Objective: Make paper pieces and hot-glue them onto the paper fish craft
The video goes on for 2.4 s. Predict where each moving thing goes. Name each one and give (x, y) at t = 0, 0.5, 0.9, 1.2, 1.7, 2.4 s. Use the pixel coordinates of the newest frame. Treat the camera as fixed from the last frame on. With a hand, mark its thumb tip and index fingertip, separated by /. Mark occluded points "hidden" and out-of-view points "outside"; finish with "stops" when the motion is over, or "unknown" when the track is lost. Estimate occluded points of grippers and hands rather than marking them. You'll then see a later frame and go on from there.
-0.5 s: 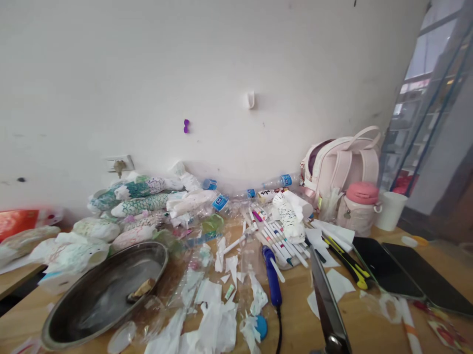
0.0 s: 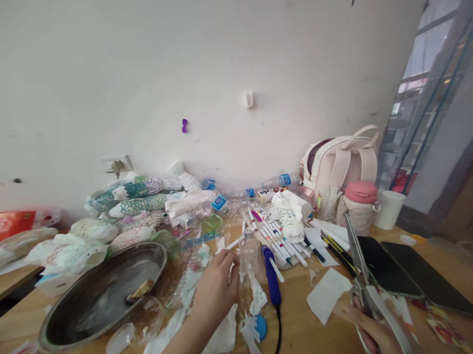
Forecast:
large metal scissors: (366, 285) (342, 285) (324, 284) (325, 283) (326, 280) (335, 285)
clear plastic piece: (248, 262) (248, 262) (248, 262) (248, 262) (247, 259) (219, 233)
left hand: (234, 269)/(242, 271) (244, 261)/(233, 249) (242, 264)/(234, 250) (239, 268)/(250, 261) (234, 270)/(242, 262) (222, 258)/(213, 248)

